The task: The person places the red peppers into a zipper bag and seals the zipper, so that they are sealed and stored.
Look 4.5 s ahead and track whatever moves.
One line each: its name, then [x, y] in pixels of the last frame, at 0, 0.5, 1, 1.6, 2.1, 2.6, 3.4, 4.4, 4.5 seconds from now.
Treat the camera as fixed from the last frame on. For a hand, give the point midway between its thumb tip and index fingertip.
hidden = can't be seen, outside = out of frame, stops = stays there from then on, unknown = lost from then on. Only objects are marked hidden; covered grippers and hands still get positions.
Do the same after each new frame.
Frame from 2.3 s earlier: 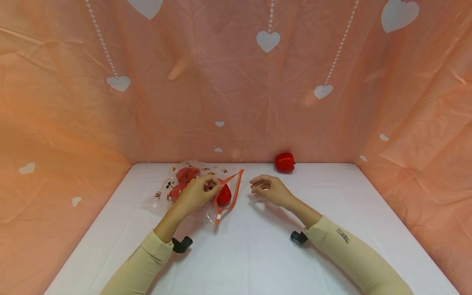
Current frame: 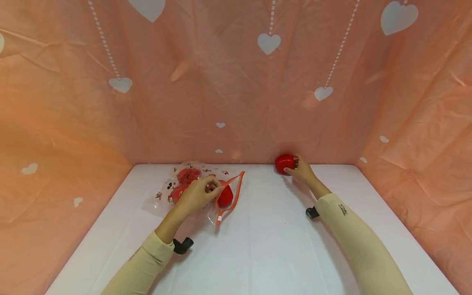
red bell pepper: [285, 165] [282, 166] [278, 170] [268, 176] [256, 185] [250, 195] [243, 204] [231, 201] [230, 201]
right hand: [286, 162] [286, 164] [281, 168] [270, 174] [259, 184] [254, 194] [246, 204] [235, 200] [235, 200]

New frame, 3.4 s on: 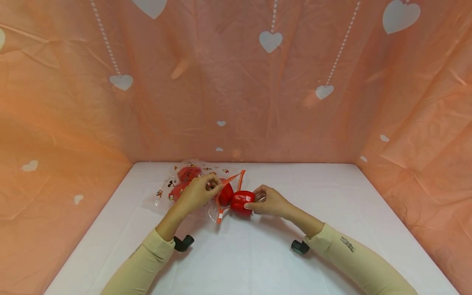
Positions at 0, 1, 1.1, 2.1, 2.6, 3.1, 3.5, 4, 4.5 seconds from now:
red bell pepper: [243, 202] [232, 199] [231, 199] [227, 197] [226, 195] [220, 195] [214, 197] stops
left hand: [219, 188] [220, 188] [220, 188] [221, 188] [221, 188] [221, 188] [221, 189] [220, 192] [216, 203]
right hand: [247, 202] [236, 198] [235, 198] [227, 197] [227, 193] [224, 195] [220, 198] [226, 203] [227, 210]

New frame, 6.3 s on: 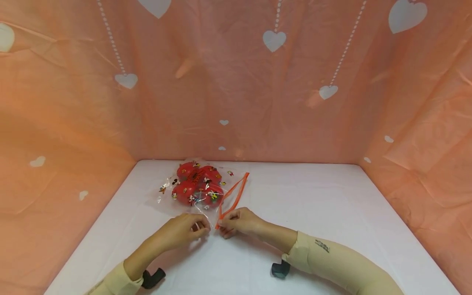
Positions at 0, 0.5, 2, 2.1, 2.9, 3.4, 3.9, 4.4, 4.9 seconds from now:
right hand: [215, 227] [216, 227] [214, 227] [214, 227] [218, 215] [223, 208] [230, 200] [234, 194] [236, 189]

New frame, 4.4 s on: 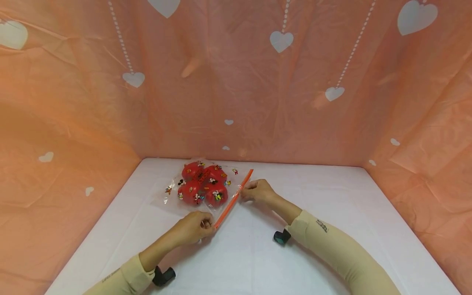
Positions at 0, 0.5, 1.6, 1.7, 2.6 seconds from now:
right hand: [238, 194] [240, 189] [248, 174] [248, 174] [258, 178]

